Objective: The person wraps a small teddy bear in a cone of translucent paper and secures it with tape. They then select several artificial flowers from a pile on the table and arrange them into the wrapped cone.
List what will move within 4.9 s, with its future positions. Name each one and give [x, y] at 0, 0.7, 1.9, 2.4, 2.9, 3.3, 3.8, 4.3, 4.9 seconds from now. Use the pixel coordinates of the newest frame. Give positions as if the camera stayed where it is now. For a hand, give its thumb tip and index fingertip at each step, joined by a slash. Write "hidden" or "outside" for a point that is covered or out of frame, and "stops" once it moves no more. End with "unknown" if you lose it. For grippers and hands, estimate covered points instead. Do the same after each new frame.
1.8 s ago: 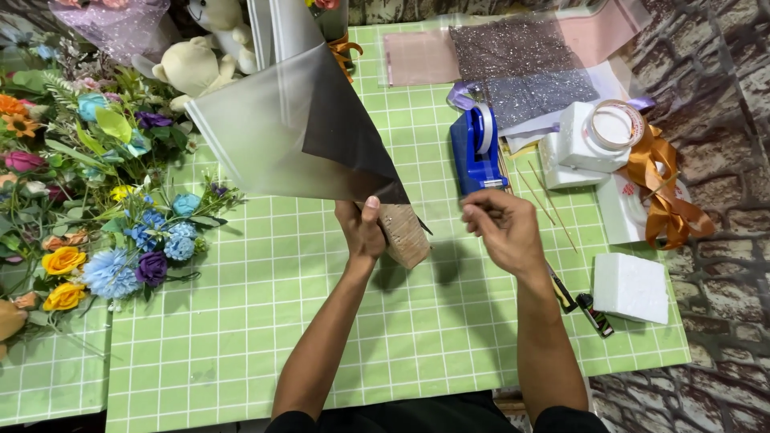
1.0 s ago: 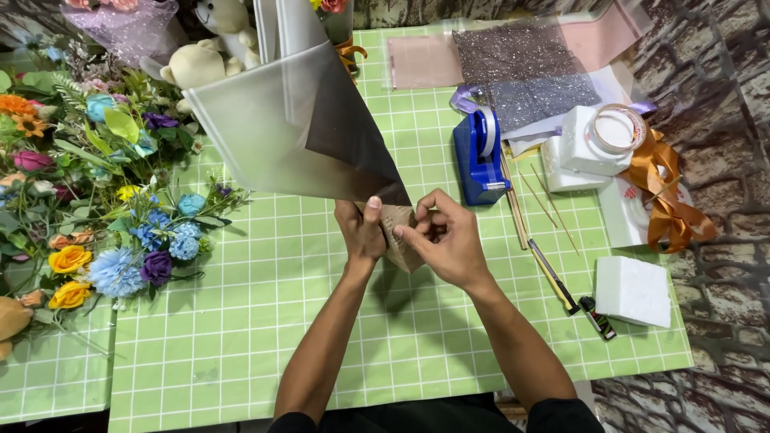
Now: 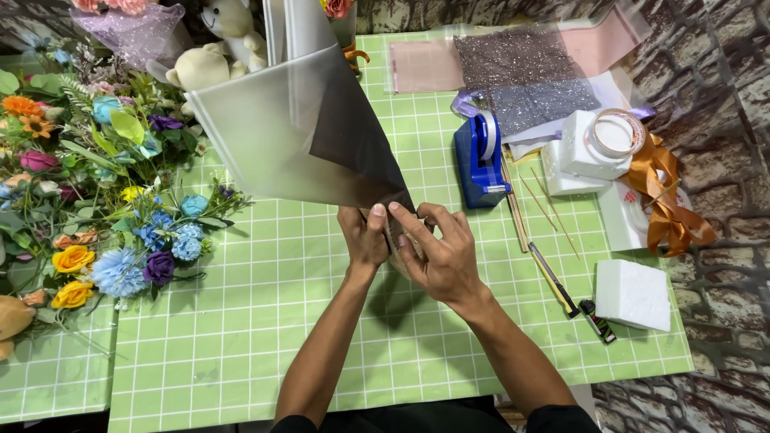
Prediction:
teddy bear bouquet in translucent paper with cardboard base: [339, 144] [337, 144] [398, 129] [389, 147] [379, 147] [383, 134] [383, 140] [345, 134] [361, 141]
left hand: [378, 208]/[368, 183] [373, 207]/[364, 176] [390, 210]/[356, 169] [387, 232]/[364, 196] [398, 228]/[364, 185] [408, 230]/[372, 177] [402, 233]/[373, 191] [369, 210]/[337, 173] [377, 230]/[348, 178]
right hand: [405, 234]/[390, 202] [403, 243]/[400, 213] [401, 208]/[423, 150] [397, 234]/[409, 192] [393, 214]/[387, 197] [385, 159]/[380, 109] [380, 166]/[367, 130] [413, 186]/[408, 178] [385, 219]/[394, 167]

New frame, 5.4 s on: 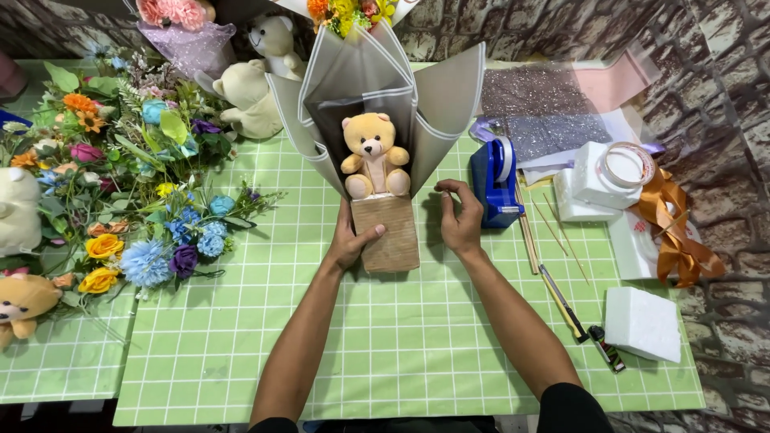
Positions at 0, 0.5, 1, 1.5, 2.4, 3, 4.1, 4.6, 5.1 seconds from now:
teddy bear bouquet in translucent paper with cardboard base: [374, 154] [379, 152] [348, 131] [312, 100] [370, 173] [378, 180] [361, 195] [359, 188] [363, 176]
left hand: [385, 232]/[363, 183] [389, 235]/[367, 183] [363, 218]/[338, 170] [313, 194]/[297, 141] [376, 245]/[350, 197] [387, 261]/[360, 203] [360, 241]/[376, 211] [338, 246]/[376, 218] [346, 232]/[376, 204]
right hand: [447, 191]/[437, 185] [418, 211]/[427, 187] [419, 208]/[417, 188] unknown

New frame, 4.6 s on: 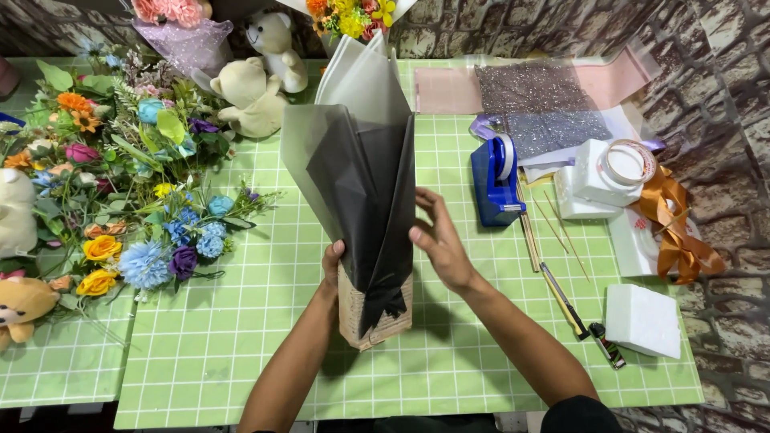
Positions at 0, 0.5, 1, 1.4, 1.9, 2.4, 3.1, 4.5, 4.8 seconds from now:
teddy bear bouquet in translucent paper with cardboard base: [363, 186] [368, 175] [361, 178] [389, 193] [363, 184] [380, 191] [403, 207] [393, 201] [394, 199]
piece of clear tape: hidden hidden hidden hidden hidden [522, 214] [445, 208] [425, 222] [426, 220]
left hand: [343, 245]/[380, 217] [352, 232]/[381, 203] [367, 242]/[371, 198] [401, 261]/[385, 206] [363, 243]/[374, 212] [359, 242]/[394, 229] [393, 256]/[402, 229] [384, 264]/[403, 225] [382, 268]/[401, 224]
right hand: [410, 230]/[417, 186] [391, 257]/[405, 198] [411, 232]/[425, 181] [438, 197]/[455, 161] [528, 194]/[522, 193] [521, 213]/[521, 218] [453, 219]/[443, 198] [446, 282]/[419, 224] [452, 282]/[438, 218]

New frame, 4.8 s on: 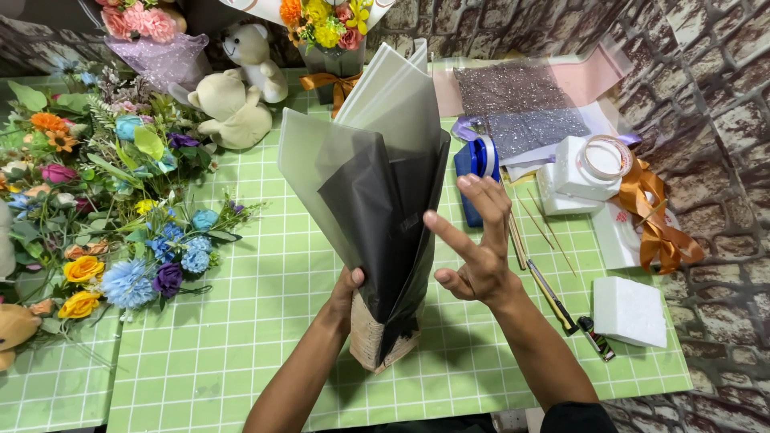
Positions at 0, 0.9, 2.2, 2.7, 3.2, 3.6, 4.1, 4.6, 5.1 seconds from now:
teddy bear bouquet in translucent paper with cardboard base: [375, 204] [393, 180] [375, 190] [377, 189] [405, 168] [441, 166] [375, 189] [367, 195] [347, 185]
left hand: [366, 274]/[384, 229] [396, 255]/[355, 201] [390, 270]/[357, 210] [388, 272]/[363, 218] [386, 286]/[384, 216] [399, 286]/[396, 225] [378, 273]/[371, 215] [368, 255]/[363, 227] [364, 245]/[347, 215]
right hand: [434, 284]/[417, 221] [400, 267]/[408, 216] [392, 268]/[405, 200] [397, 264]/[414, 194] [421, 224]/[391, 207] [466, 220]/[423, 245] [408, 254]/[420, 201] [457, 219]/[419, 193] [416, 242]/[399, 205]

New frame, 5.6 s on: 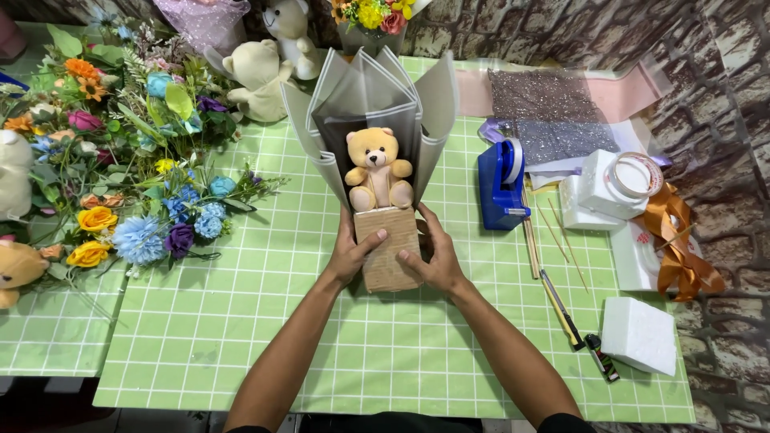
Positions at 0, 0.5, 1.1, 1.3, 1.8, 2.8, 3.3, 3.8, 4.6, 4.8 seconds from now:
teal artificial rose: [221, 185] [221, 185] [221, 185] [221, 185] [221, 185] [221, 185] [221, 185] [192, 179] [139, 167] [62, 183]
green sprig with small purple bud: [255, 179] [255, 179] [255, 179] [255, 179] [255, 179] [255, 179] [255, 179] [201, 176] [207, 193] [207, 193]
left hand: [390, 231]/[363, 187] [381, 215]/[336, 176] [360, 206]/[336, 178] [366, 210]/[356, 187] [359, 202]/[345, 179] [338, 203]/[334, 190] [181, 197]/[180, 200] [178, 212]/[170, 214] [142, 214]/[145, 211] [98, 226]/[104, 220]
right hand: [402, 252]/[414, 200] [397, 231]/[412, 202] [415, 213]/[416, 223] [415, 216]/[416, 225] [412, 213]/[413, 221] [428, 208]/[439, 227] [445, 219]/[460, 240] [437, 222]/[453, 239] stops

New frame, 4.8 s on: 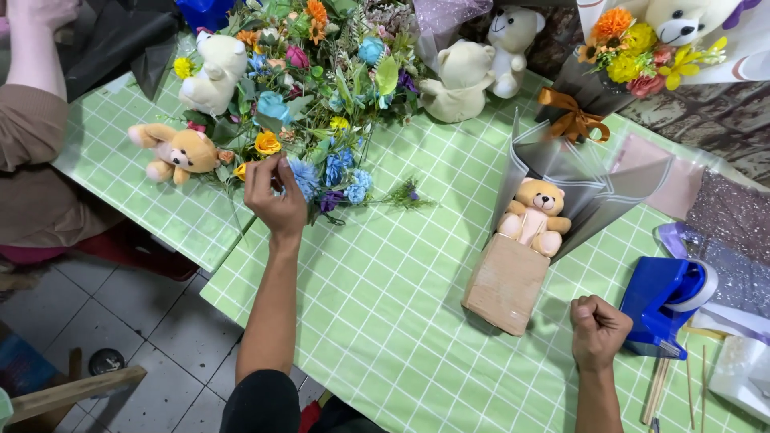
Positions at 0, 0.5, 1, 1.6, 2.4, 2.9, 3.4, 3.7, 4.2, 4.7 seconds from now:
teal artificial rose: [272, 107] [333, 125] [348, 132] stops
left hand: [284, 159]/[287, 154] [304, 161]/[305, 157] [316, 165]/[315, 162] stops

